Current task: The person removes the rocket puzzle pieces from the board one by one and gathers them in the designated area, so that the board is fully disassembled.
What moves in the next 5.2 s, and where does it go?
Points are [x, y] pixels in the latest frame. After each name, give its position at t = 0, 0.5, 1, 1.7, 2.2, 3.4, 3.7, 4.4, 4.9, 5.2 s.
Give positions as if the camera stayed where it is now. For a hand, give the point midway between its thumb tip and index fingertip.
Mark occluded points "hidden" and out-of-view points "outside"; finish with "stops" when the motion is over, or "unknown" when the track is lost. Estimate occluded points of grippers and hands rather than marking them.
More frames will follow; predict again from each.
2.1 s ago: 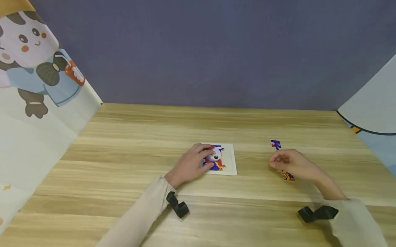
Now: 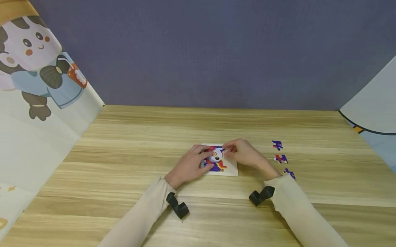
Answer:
white, purple and red puzzle piece: [217, 149] [217, 149] [217, 149] [216, 149] [217, 148] [219, 148] [226, 148] [241, 145] [253, 142] [257, 140]
right hand: [226, 151] [225, 152] [224, 154] [224, 152] [224, 150] [227, 147] [233, 146] [248, 143] [259, 138] [263, 137]

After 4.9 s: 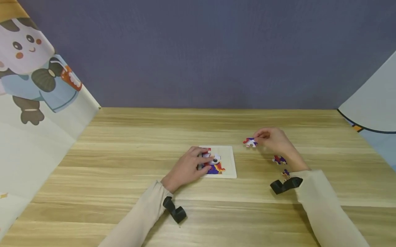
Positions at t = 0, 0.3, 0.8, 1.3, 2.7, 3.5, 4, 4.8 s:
right hand: [257, 139] [261, 138] [262, 138] [263, 139] [251, 145] [231, 153] [224, 157] [221, 158]

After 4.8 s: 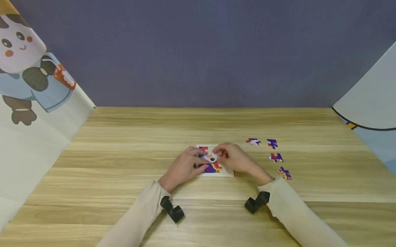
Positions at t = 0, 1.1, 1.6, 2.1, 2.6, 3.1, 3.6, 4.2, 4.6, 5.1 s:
white puzzle piece with rocket porthole: [212, 158] [212, 158] [213, 158] [213, 157] [212, 158] [212, 157] [215, 157] [221, 158] [225, 158] [235, 158]
right hand: [218, 157] [216, 158] [216, 158] [216, 158] [217, 157] [217, 153] [220, 152] [225, 154] [229, 153] [239, 154]

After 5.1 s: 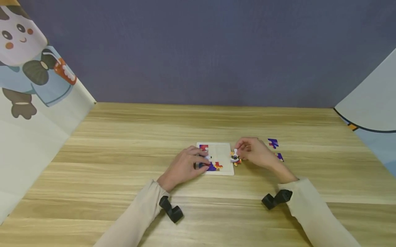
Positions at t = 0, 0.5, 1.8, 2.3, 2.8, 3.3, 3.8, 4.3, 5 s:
white puzzle piece with rocket porthole: [235, 157] [244, 156] [256, 156] stops
right hand: [239, 153] [248, 151] [261, 151] [261, 150] [262, 150] [262, 150] [261, 150] [257, 151] [246, 157]

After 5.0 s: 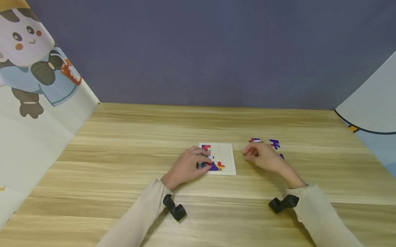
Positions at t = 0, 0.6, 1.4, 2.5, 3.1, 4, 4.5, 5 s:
right hand: [248, 157] [238, 160] [228, 163] [223, 167] [224, 167] [222, 164] stops

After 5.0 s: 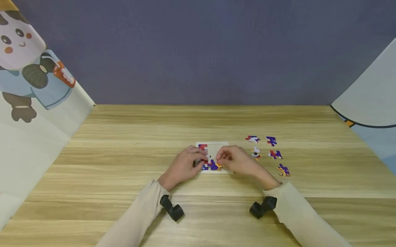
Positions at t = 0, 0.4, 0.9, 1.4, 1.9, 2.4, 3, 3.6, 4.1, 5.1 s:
purple puzzle piece with orange flame: [215, 165] [220, 165] [228, 166] [240, 165] [251, 164] [260, 166] [261, 169] stops
right hand: [220, 162] [225, 163] [235, 165] [246, 164] [257, 163] [265, 164] [266, 167] [266, 165] [266, 165] [253, 161]

